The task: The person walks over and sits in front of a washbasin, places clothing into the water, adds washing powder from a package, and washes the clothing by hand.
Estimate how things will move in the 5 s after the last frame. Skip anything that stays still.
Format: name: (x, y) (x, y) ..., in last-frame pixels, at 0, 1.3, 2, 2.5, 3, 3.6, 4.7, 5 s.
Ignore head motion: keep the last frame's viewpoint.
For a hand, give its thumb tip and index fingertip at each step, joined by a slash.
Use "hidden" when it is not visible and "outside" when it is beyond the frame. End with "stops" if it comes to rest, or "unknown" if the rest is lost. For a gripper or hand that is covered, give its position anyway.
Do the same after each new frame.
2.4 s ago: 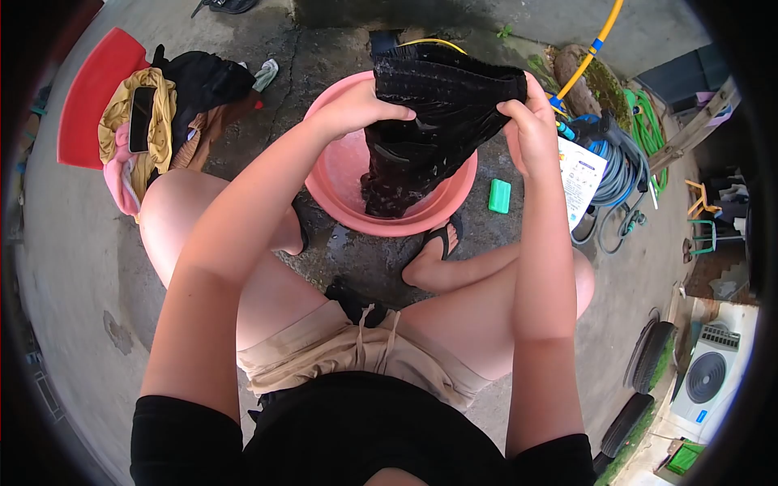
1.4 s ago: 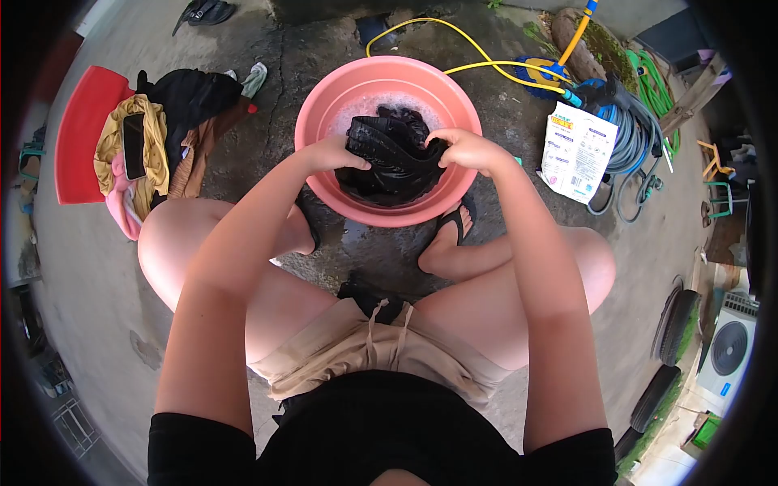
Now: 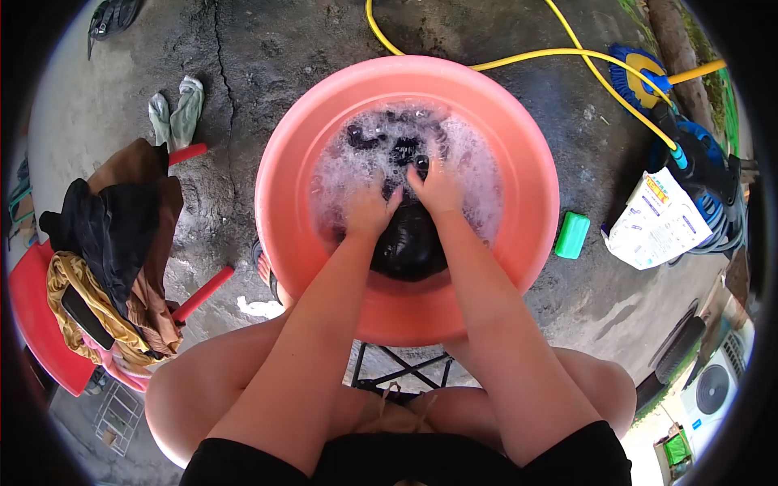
black shorts: (401, 200) (391, 263) (384, 253) (459, 281) (427, 223) (393, 206) (400, 221) (377, 217)
left hand: (398, 191)/(374, 170) (335, 266)/(393, 237) (333, 270)/(341, 232) (454, 312)/(479, 297) (368, 232)/(369, 208) (338, 213)/(325, 219) (397, 236)/(388, 225) (320, 227)/(319, 203)
right hand: (410, 170)/(429, 136) (418, 313)/(400, 269) (456, 227)/(434, 229) (432, 233)/(411, 235) (482, 220)/(479, 205) (427, 255)/(433, 209) (413, 249)/(419, 253) (431, 252)/(439, 209)

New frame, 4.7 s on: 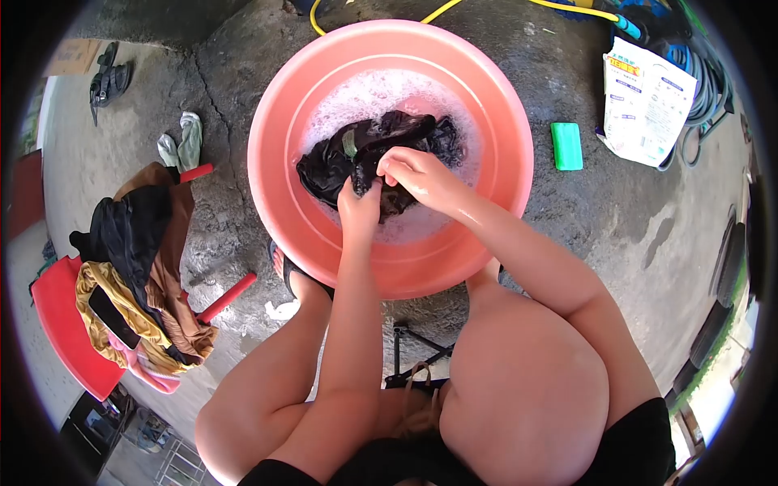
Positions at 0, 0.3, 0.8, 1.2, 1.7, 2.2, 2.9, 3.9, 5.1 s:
black shorts: (371, 158) (355, 167) (349, 170) (350, 170) (349, 171) (363, 171) (391, 159) (379, 175) (376, 180)
left hand: (378, 179)/(370, 175) (302, 181)/(300, 166) (309, 187)/(312, 178) (315, 186)/(319, 179) (318, 187)/(322, 179) (300, 190)/(301, 181) (356, 158)/(351, 143) (354, 175)/(400, 168) (353, 170)/(379, 157)
right hand: (382, 169)/(393, 176) (424, 195)/(417, 150) (426, 198)/(422, 174) (418, 200)/(410, 156) (421, 201)/(418, 189) (454, 163)/(445, 155) (441, 184)/(435, 142) (414, 187)/(399, 164) (388, 188)/(377, 161)

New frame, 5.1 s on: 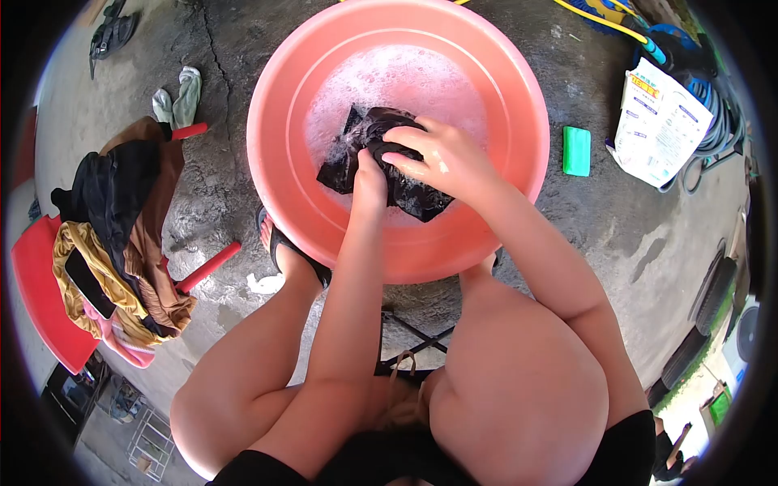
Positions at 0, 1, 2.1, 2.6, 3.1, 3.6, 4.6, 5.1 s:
black shorts: (384, 156) (389, 127) (393, 128) (385, 131) (379, 133) (393, 137) (383, 139) (409, 134)
left hand: (360, 143)/(388, 133) (292, 154)/(299, 159) (386, 199)/(388, 157) (374, 163)/(357, 144) (458, 177)/(443, 157) (388, 129)/(386, 119) (422, 216)/(432, 194) (380, 171)/(390, 153)
right hand: (399, 166)/(391, 136) (497, 128)/(496, 114) (454, 165)/(449, 130) (453, 166)/(471, 144) (459, 136)/(454, 134) (481, 142)/(483, 135) (456, 184)/(437, 158) (499, 127)/(490, 128)

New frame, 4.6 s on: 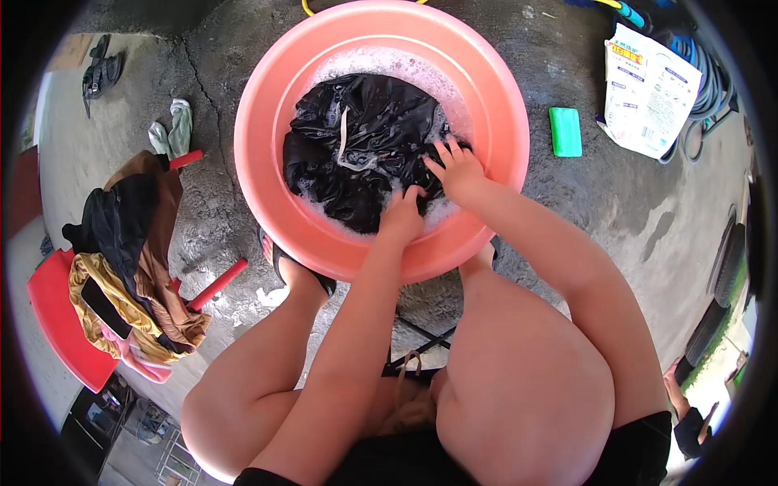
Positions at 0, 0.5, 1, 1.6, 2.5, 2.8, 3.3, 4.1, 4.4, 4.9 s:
black shorts: (367, 146) (383, 139) (375, 138) (352, 143) (346, 144) (342, 148) (334, 151) stops
left hand: (414, 216)/(422, 194) (360, 178)/(370, 159) (361, 150)/(366, 143) (361, 139)/(396, 130) (366, 143)/(395, 130) (369, 151)/(398, 136) (368, 155)/(388, 142) (366, 147)/(380, 146) (365, 146)/(389, 138) (366, 153)/(380, 146)
right hand: (445, 181)/(424, 157) (472, 118)/(463, 121) (441, 110)/(440, 106) (370, 114)/(390, 127) (372, 135)/(398, 144) (379, 128)/(401, 140) (354, 187)/(382, 189) (348, 196)/(376, 199) (368, 149)/(396, 157) (347, 202)/(375, 202)

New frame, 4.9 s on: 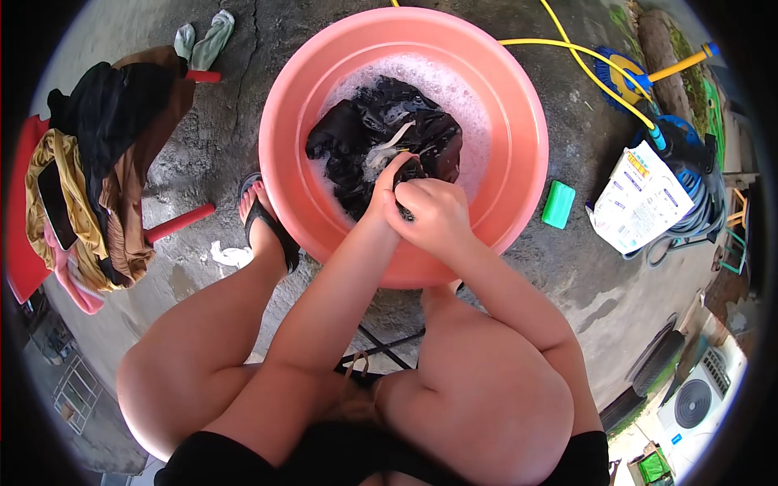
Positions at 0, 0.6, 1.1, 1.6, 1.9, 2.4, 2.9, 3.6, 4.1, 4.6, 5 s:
black shorts: (382, 142) (382, 144) (385, 140) (387, 140) (390, 138) (391, 139) (399, 147) (403, 150) (425, 152) (421, 147) (418, 147)
left hand: (401, 154)/(416, 154) (417, 153)/(438, 155) (405, 152)/(423, 152) (398, 155)/(417, 154) (399, 163)/(409, 159) (407, 164)/(428, 169) (393, 203)/(360, 195) (379, 195)/(380, 190) (411, 159)/(441, 142) (393, 116)/(413, 139) (419, 160)/(424, 161)
right hand: (387, 195)/(412, 205) (438, 145)/(452, 163) (404, 183)/(426, 198) (395, 179)/(413, 190) (389, 191)/(407, 201) (401, 181)/(417, 193) (438, 184)/(454, 139) (436, 177)/(432, 151) (401, 179)/(408, 134) (431, 166)/(439, 120) (408, 161)/(418, 134)

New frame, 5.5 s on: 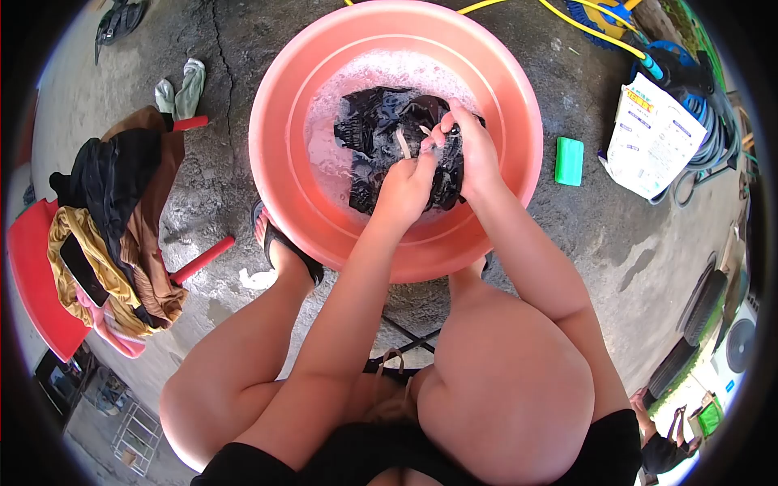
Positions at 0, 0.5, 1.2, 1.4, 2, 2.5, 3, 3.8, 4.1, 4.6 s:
black shorts: (395, 143) (419, 138) (408, 128) (408, 128) (399, 125) (398, 124) (397, 124) (397, 123) (397, 122) (394, 129)
left hand: (432, 150)/(429, 182) (377, 160)/(383, 143) (318, 128)/(316, 110) (326, 132)/(318, 110) (340, 140)/(336, 123) (339, 139)/(337, 124) (343, 143)/(343, 127) (355, 148)/(355, 135) (354, 133)/(323, 133) (310, 146)/(338, 150)
right hand: (455, 102)/(448, 127) (472, 118)/(466, 88) (496, 96)/(487, 91) (490, 104)/(498, 84) (439, 186)/(410, 129) unknown

